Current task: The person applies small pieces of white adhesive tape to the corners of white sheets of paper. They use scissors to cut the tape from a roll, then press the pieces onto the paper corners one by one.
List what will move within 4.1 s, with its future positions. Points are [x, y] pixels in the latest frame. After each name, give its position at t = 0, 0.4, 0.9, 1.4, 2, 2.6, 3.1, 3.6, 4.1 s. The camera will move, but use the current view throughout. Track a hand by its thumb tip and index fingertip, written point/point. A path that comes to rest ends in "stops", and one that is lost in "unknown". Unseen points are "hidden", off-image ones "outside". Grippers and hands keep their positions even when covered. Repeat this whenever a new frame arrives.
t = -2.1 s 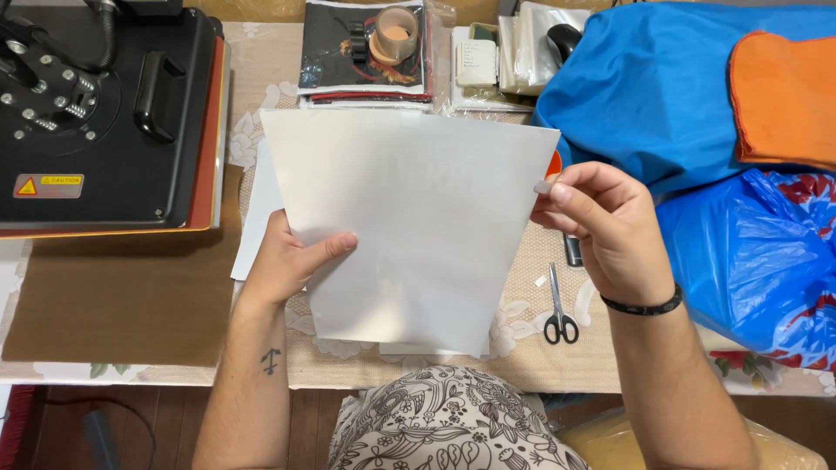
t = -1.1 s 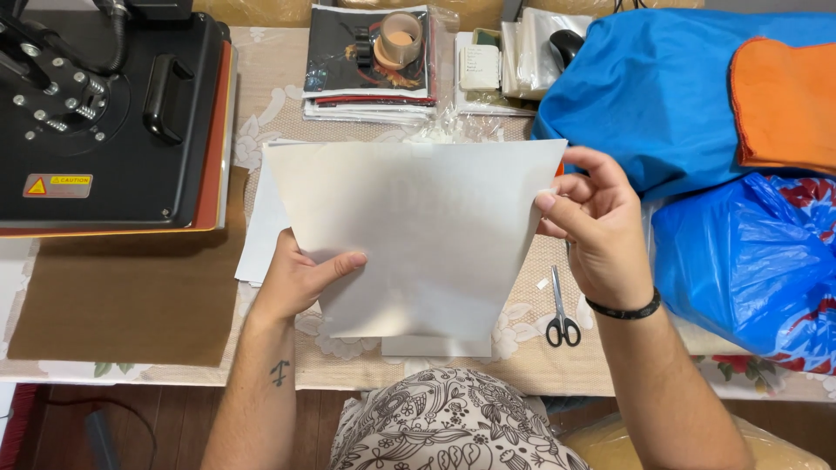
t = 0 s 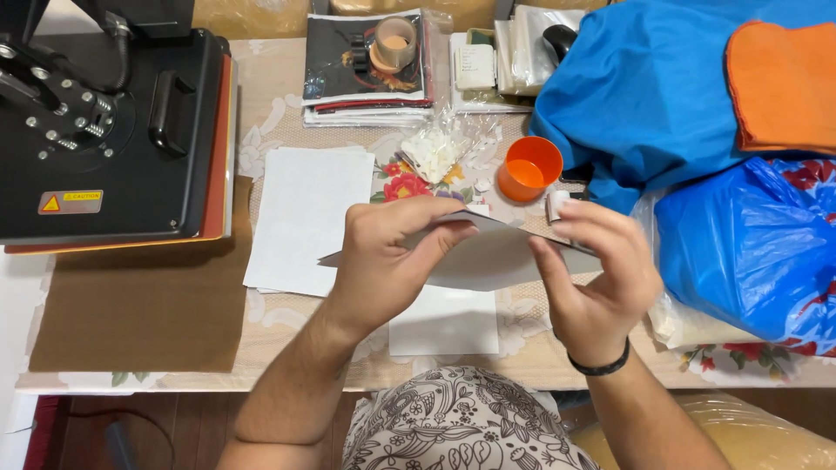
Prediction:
white sheet of transfer paper with backing panel: [464, 251] [456, 260] [453, 261] [436, 271] [433, 287] [436, 286] [430, 280] stops
small piece of white tape: [517, 226] [513, 244] [495, 251] hidden hidden hidden hidden hidden hidden
small piece of white tape: hidden hidden hidden hidden [541, 283] [516, 272] [503, 313] [504, 312] [513, 309]
left hand: [473, 229]/[468, 214] [472, 248]/[474, 238] [461, 254]/[466, 246] [337, 208]/[323, 224] [370, 235]/[368, 240] [398, 259]/[362, 232] [494, 315]/[495, 311] [492, 308]/[498, 315] [501, 321]/[506, 322]
right hand: [536, 234]/[558, 228] [520, 243]/[531, 246] [498, 253]/[492, 247] [620, 176]/[638, 157] [536, 284]/[544, 275] [514, 275]/[523, 274] [492, 319]/[504, 324] [507, 313]/[505, 320] [520, 309]/[513, 322]

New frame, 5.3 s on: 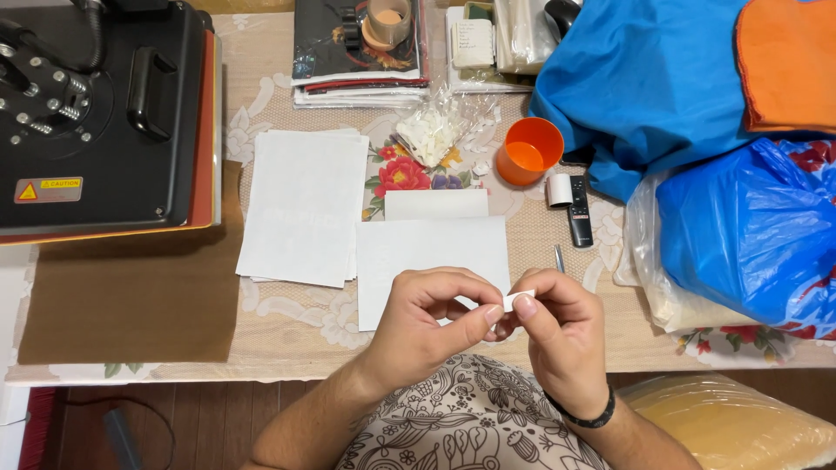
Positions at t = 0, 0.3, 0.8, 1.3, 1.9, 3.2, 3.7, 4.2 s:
small piece of white tape: [516, 300] [515, 300] [514, 300] [515, 300] [501, 301] [486, 222] [524, 235] [517, 226]
left hand: [500, 312]/[505, 313] [499, 310]/[504, 315] [497, 311]/[502, 312] [500, 312]/[503, 314] [494, 311]/[495, 313] [481, 232]/[489, 236] [453, 181]/[454, 185] [459, 148]/[461, 144]
right hand: [517, 298]/[516, 310] [517, 298]/[515, 312] [515, 300]/[513, 311] [513, 299]/[512, 313] [515, 305]/[499, 294] [490, 223]/[487, 228] [535, 237]/[532, 236] [499, 253]/[521, 226]

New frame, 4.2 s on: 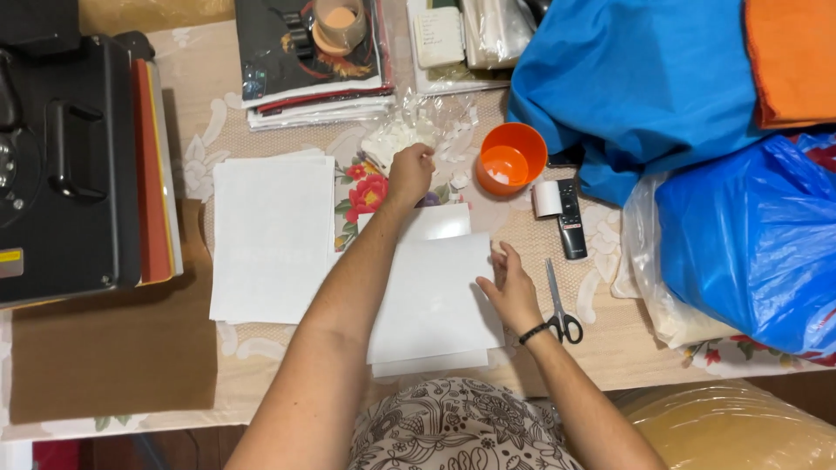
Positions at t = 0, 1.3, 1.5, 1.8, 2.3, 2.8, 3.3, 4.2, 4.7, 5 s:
white sheet of transfer paper with backing panel: [428, 298] [412, 308] [405, 306] [367, 294] [325, 161] [275, 153] [314, 181] [262, 186] [265, 190] [269, 185]
small piece of white tape: [496, 248] hidden hidden hidden [498, 170] hidden hidden [412, 299] stops
left hand: [431, 159]/[433, 153] [345, 310]/[338, 304] [343, 310]/[341, 298] [300, 295]/[297, 283] [268, 315]/[268, 301] [359, 287]/[353, 250] [371, 306]/[349, 272] [359, 299]/[336, 272] [364, 304]/[342, 277] [365, 309]/[345, 281]
right hand: [478, 281]/[502, 247] [476, 287]/[505, 243] [432, 268]/[453, 209] [421, 266]/[404, 216] [479, 233]/[506, 178] [421, 278]/[483, 202] [452, 181]/[538, 85] [415, 302]/[425, 301] [418, 296]/[434, 296] [415, 296]/[432, 289]

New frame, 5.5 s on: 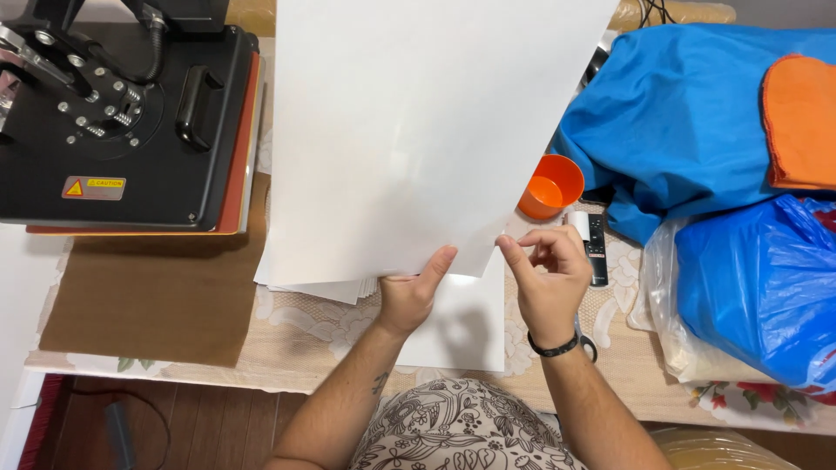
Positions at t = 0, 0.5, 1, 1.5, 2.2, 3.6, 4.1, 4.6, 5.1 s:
white sheet of transfer paper with backing panel: [418, 133] [432, 138] [428, 138] [366, 197] [322, 229] [323, 222] [318, 217] [321, 232] [337, 269]
left hand: [452, 248]/[440, 226] [466, 246]/[458, 227] [459, 246]/[449, 223] [385, 270]/[377, 254] [320, 293]/[317, 289] [301, 290]/[300, 290] [302, 271]/[310, 276] [305, 236]/[286, 226] [307, 251]/[291, 231]
right hand: [502, 236]/[524, 242] [509, 235]/[509, 235] [499, 245]/[491, 248] [437, 263]/[438, 261] [371, 276]/[376, 277] [504, 303]/[510, 292] [440, 297]/[442, 274] [380, 191]/[365, 190] [422, 230]/[413, 219]

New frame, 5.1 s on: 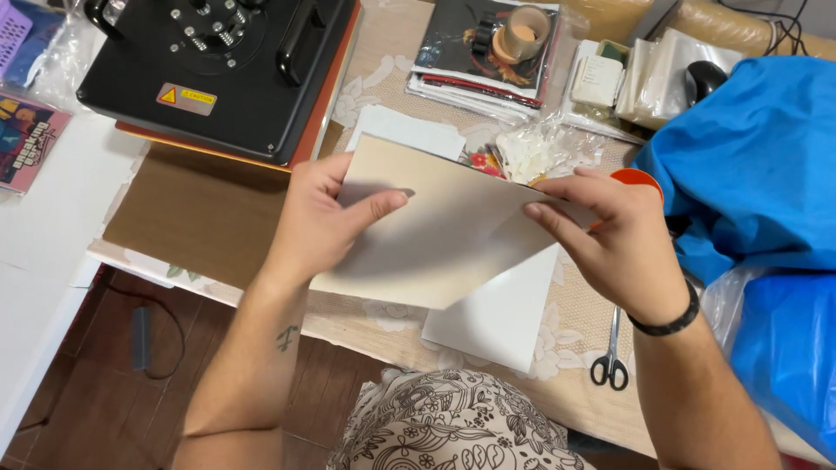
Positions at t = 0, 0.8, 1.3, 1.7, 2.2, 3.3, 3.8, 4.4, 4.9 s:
white sheet of transfer paper with backing panel: [438, 225] [459, 241] [468, 226] [486, 249] [460, 273] [461, 253] [455, 254] [472, 243] [473, 247]
left hand: [416, 200]/[404, 176] [416, 257]/[417, 243] [514, 233]/[547, 194] [527, 218]/[519, 199] [526, 232]/[521, 212] [517, 226]/[522, 207] [515, 219]/[515, 204] [515, 232]/[517, 216] [501, 224]/[509, 206]
right hand: [530, 206]/[525, 193] [520, 249]/[524, 241] [546, 219]/[549, 201] [541, 222]/[543, 202] [544, 248]/[514, 226] [539, 249]/[511, 215] [535, 243]/[512, 212] [526, 250]/[509, 211] [519, 248]/[509, 207]

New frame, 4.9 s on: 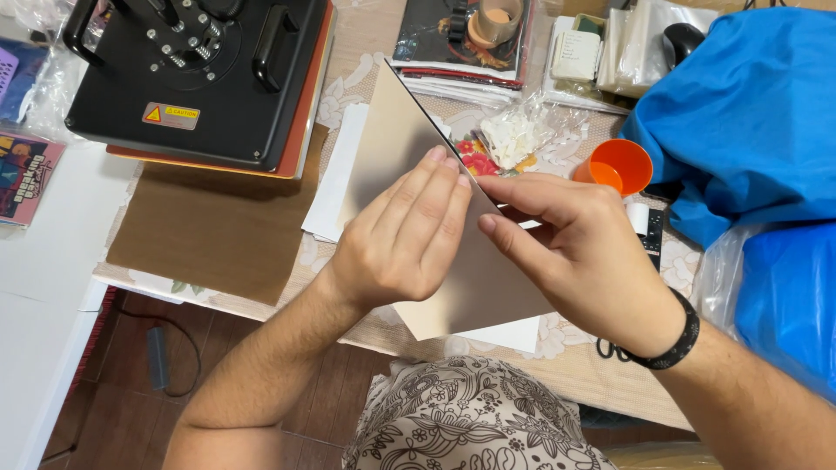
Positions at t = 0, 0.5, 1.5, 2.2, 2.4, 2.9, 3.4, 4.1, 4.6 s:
white sheet of transfer paper with backing panel: [438, 225] [433, 220] [438, 196] [333, 141] [331, 166] [338, 206] [337, 192] [338, 192] [348, 205]
small piece of white tape: hidden hidden hidden outside outside [637, 8] outside outside [617, 16]
small piece of white tape: hidden hidden hidden [563, 188] [564, 211] [578, 217] [575, 221] [567, 210] [577, 227]
left hand: [459, 199]/[467, 181] [456, 199]/[459, 192] [445, 240]/[439, 235] [438, 279]/[442, 254] [437, 298]/[440, 273] [452, 321]/[457, 304] [453, 332]/[473, 306] [458, 334]/[471, 314] [452, 325]/[489, 310]
right hand: [484, 222]/[472, 183] [480, 221]/[465, 183] [514, 201]/[506, 167] [586, 239]/[617, 233] [564, 227]/[589, 222] [566, 226]/[590, 221] [605, 230]/[610, 220] [597, 227]/[666, 235] [638, 200]/[670, 213]

